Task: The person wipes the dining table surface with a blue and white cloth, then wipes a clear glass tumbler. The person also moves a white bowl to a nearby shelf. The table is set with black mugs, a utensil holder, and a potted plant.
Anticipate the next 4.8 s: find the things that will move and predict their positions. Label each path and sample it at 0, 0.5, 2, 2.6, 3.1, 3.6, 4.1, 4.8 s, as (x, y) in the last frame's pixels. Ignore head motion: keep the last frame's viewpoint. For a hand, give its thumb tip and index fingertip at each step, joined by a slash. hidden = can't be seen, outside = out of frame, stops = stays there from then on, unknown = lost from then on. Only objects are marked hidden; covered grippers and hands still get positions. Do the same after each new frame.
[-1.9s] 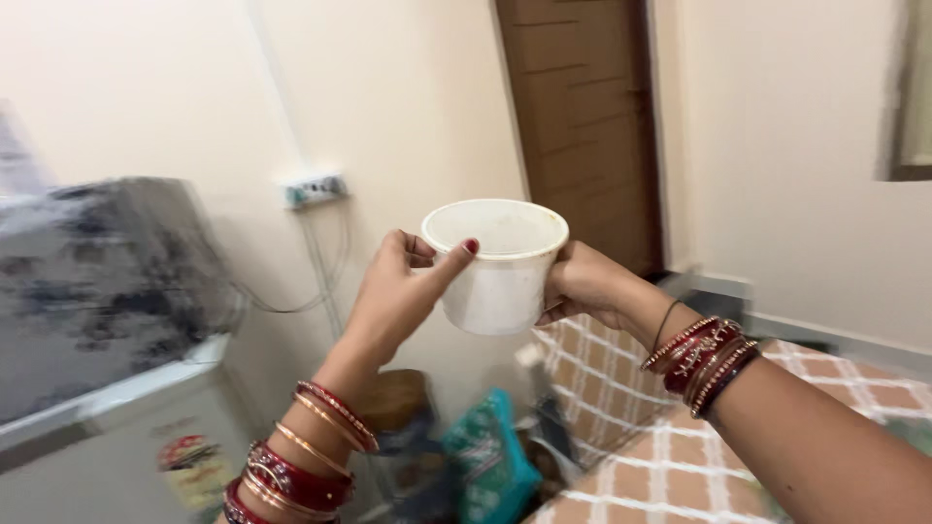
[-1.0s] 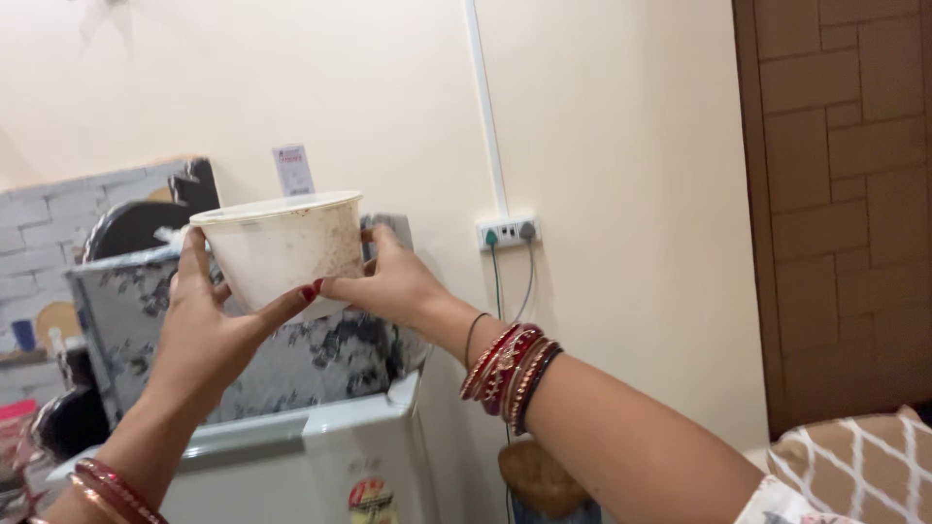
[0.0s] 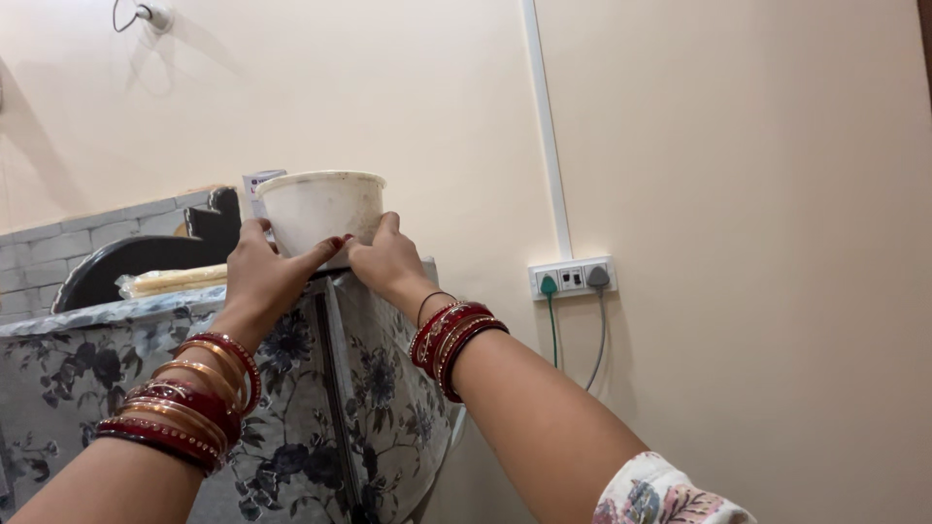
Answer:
white plastic bowl: (323, 218) (318, 220) (298, 225) (327, 241) (327, 241) hidden hidden hidden
left hand: (337, 243)/(271, 228) (334, 249)/(262, 236) (327, 252)/(296, 259) (349, 256)/(340, 264) (511, 333)/(506, 320) outside unknown
right hand: (353, 244)/(386, 223) (347, 238)/(362, 222) (338, 253)/(326, 258) (401, 258)/(399, 257) (524, 341)/(518, 324) unknown

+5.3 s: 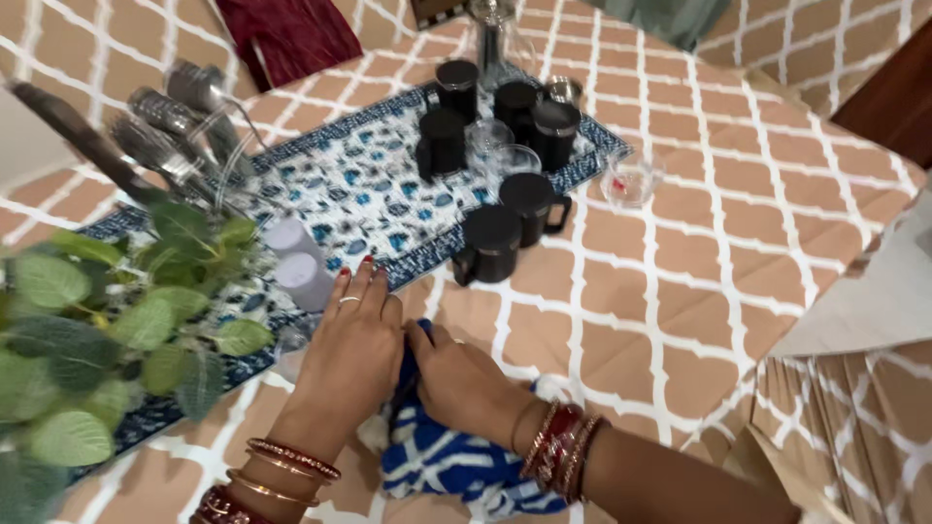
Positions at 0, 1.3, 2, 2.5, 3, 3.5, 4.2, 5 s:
blue and white cloth: (454, 444) (522, 514) outside outside outside outside outside outside
clear glass cup: (296, 352) (296, 352) (332, 362) (327, 391) (297, 439) (281, 448) (313, 394) (327, 419)
left hand: (393, 330)/(388, 309) (389, 409)/(369, 405) (365, 398)/(334, 393) (369, 410)/(335, 435) (298, 490)/(299, 450) (255, 486)/(295, 434) (339, 406)/(329, 414) (331, 413)/(367, 414)
right hand: (429, 386)/(415, 330) (447, 383)/(448, 347) (424, 405)/(438, 381) (412, 404)/(433, 381) (378, 402)/(405, 351) (312, 493)/(298, 486) (393, 393)/(371, 449) (390, 467)/(376, 466)

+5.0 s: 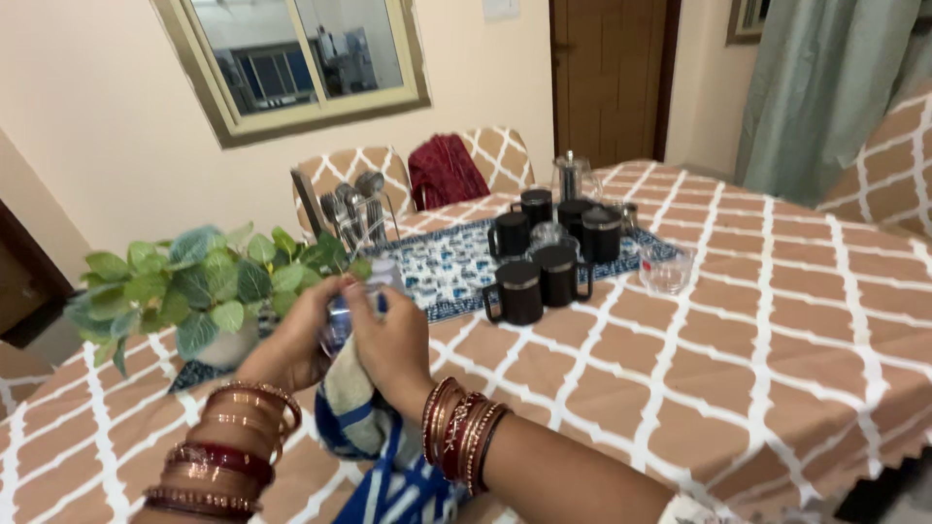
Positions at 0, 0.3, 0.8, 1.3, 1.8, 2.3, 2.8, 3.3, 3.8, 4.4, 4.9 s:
blue and white cloth: (376, 434) (368, 447) (388, 456) (389, 473) (384, 470) (382, 471) (380, 482) stops
clear glass cup: (347, 317) (359, 313) (356, 344) (300, 372) (298, 379) (293, 385) (295, 380) (314, 374) (316, 379) (318, 380) (308, 395)
left hand: (340, 282)/(365, 302) (346, 285)/(368, 299) (359, 324)/(352, 346) (290, 352)/(317, 348) (266, 375)/(301, 354) (261, 375)/(296, 346) (274, 367)/(302, 346) (283, 363)/(309, 361) (285, 367)/(298, 360) (278, 372)/(306, 369) (268, 379)/(291, 366)
right hand: (349, 289)/(350, 313) (389, 285)/(382, 328) (399, 303)/(416, 318) (325, 388)/(317, 335) (318, 389)/(299, 343) (316, 404)/(292, 358) (316, 388)/(301, 339) (308, 416)/(319, 389) (312, 427)/(309, 401) (324, 434)/(321, 411) (315, 408)/(315, 379)

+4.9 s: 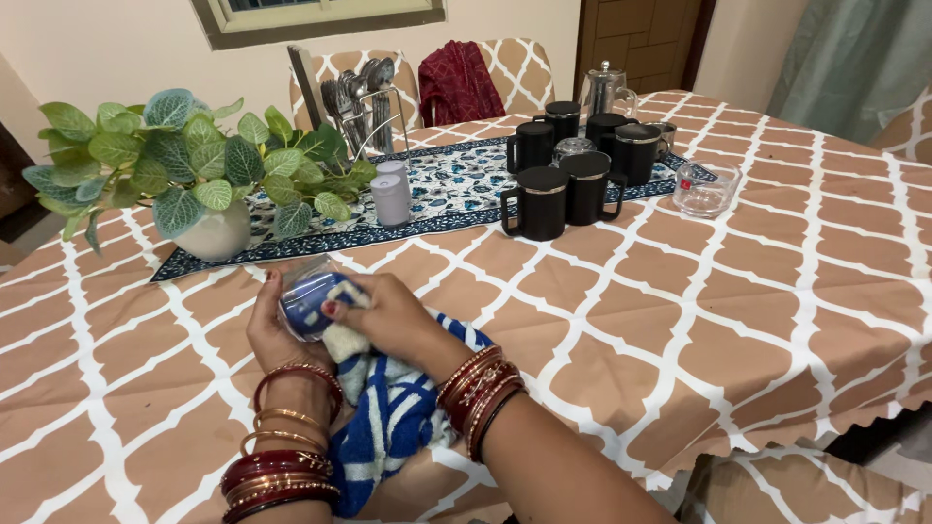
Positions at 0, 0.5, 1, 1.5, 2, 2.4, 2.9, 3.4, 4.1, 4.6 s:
clear glass cup: (310, 298) (313, 303) (332, 295) (324, 291) (344, 300) (319, 304) (308, 300) (302, 300) (331, 284) (326, 290)
left hand: (268, 276)/(292, 266) (279, 280)/(302, 275) (294, 278)/(310, 273) (288, 277)/(305, 275) (317, 271)/(335, 268) (282, 274)/(308, 270) (278, 275)/(302, 277) (268, 276)/(297, 262) (304, 269)/(330, 282) (310, 263)/(316, 279)
right hand: (319, 308)/(319, 281) (327, 346)/(335, 304) (318, 307)/(320, 302) (294, 299)/(347, 300) (364, 235)/(390, 294) (324, 272)/(322, 270) (313, 280)/(306, 249) (315, 281)/(307, 235) (371, 252)/(372, 252) (366, 276)/(340, 245)

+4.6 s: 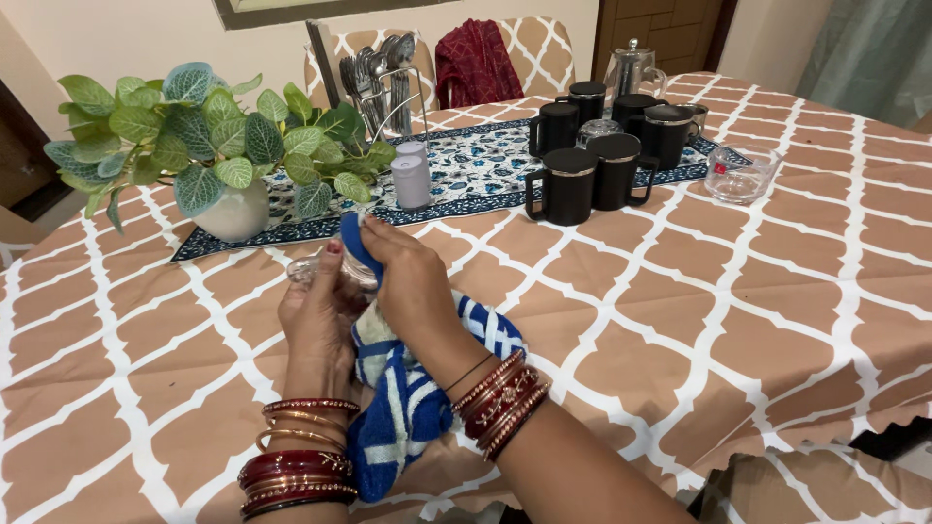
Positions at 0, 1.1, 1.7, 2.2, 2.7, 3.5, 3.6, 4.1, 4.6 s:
clear glass cup: (344, 271) (339, 276) (339, 278) (329, 278) (317, 273) (325, 257) (323, 253) (328, 243) (350, 247)
left hand: (327, 243)/(333, 259) (318, 241)/(330, 266) (309, 241)/(318, 272) (279, 247)/(306, 272) (274, 258)/(313, 270) (312, 262)/(322, 242) (322, 263)/(326, 243) (325, 263)/(323, 238) (305, 261)/(322, 255)
right hand: (385, 258)/(358, 224) (362, 270)/(355, 252) (374, 270)/(357, 251) (383, 274)/(357, 260) (359, 272)/(341, 253) (356, 289)/(315, 260) (360, 271)/(327, 237) (367, 265)/(379, 201) (395, 262)/(378, 222)

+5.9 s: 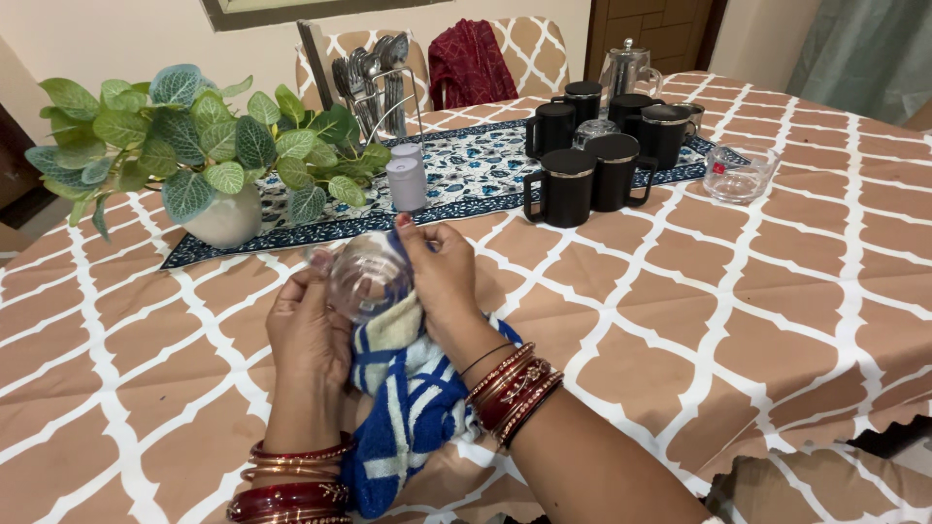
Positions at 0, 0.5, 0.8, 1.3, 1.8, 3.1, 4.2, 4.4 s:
blue and white cloth: (408, 378) (407, 382) (407, 388) (410, 368) (398, 403) (397, 388) stops
clear glass cup: (367, 277) (353, 273) (315, 281) (323, 295) (329, 286) (331, 296) (335, 282) (347, 279)
left hand: (321, 260)/(326, 264) (345, 255)/(352, 257) (268, 271)/(299, 268) (264, 277)/(308, 271) (279, 265)/(313, 276) (284, 268)/(312, 272) (287, 260)/(325, 255) (299, 260)/(315, 261)
right hand: (402, 219)/(404, 241) (369, 248)/(388, 246) (327, 336)/(337, 310) (416, 220)/(428, 231) (294, 357)/(312, 323) (354, 291)/(331, 281) (372, 252)/(359, 267) (385, 241)/(377, 250)

